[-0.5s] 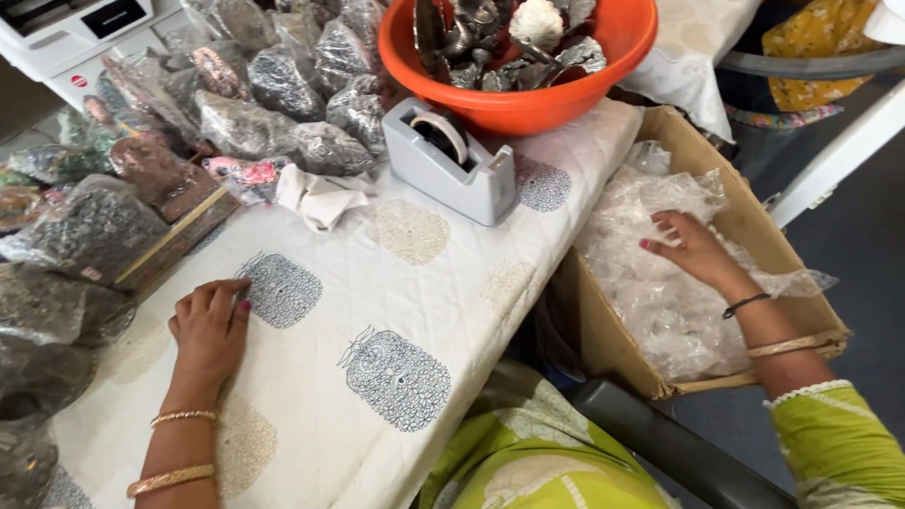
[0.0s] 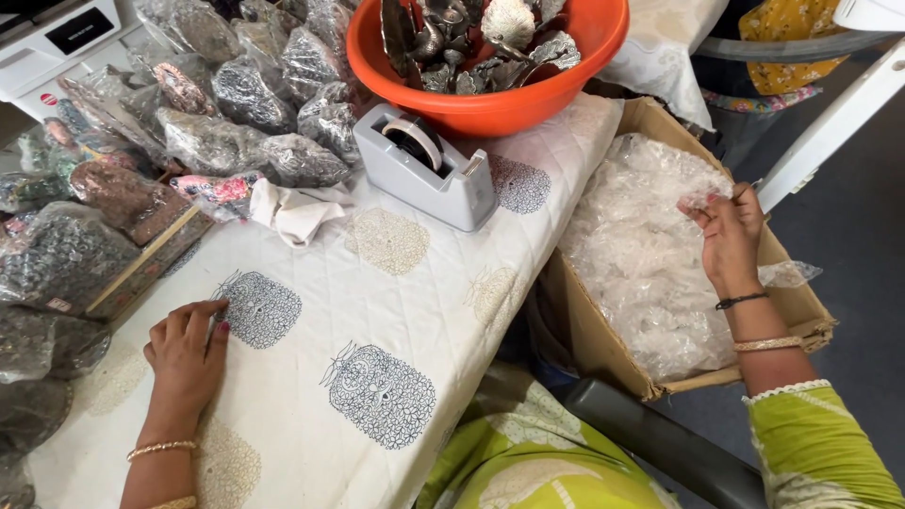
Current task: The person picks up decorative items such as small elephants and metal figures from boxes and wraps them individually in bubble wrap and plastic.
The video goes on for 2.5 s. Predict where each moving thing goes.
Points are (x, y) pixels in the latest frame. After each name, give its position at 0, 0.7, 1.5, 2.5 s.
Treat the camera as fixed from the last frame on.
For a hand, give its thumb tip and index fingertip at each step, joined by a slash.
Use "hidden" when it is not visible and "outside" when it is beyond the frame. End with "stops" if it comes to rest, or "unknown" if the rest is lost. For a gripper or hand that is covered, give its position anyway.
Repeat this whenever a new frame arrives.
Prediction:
clear bubble wrap piece: (689, 188) (489, 284) (196, 284) (215, 303)
left hand: (226, 327)/(226, 305) (299, 314)/(288, 274) (133, 309)/(120, 305) (162, 312)/(156, 311)
right hand: (712, 197)/(723, 196) (496, 232)/(482, 212) (218, 231)/(214, 221) (199, 253)/(203, 249)

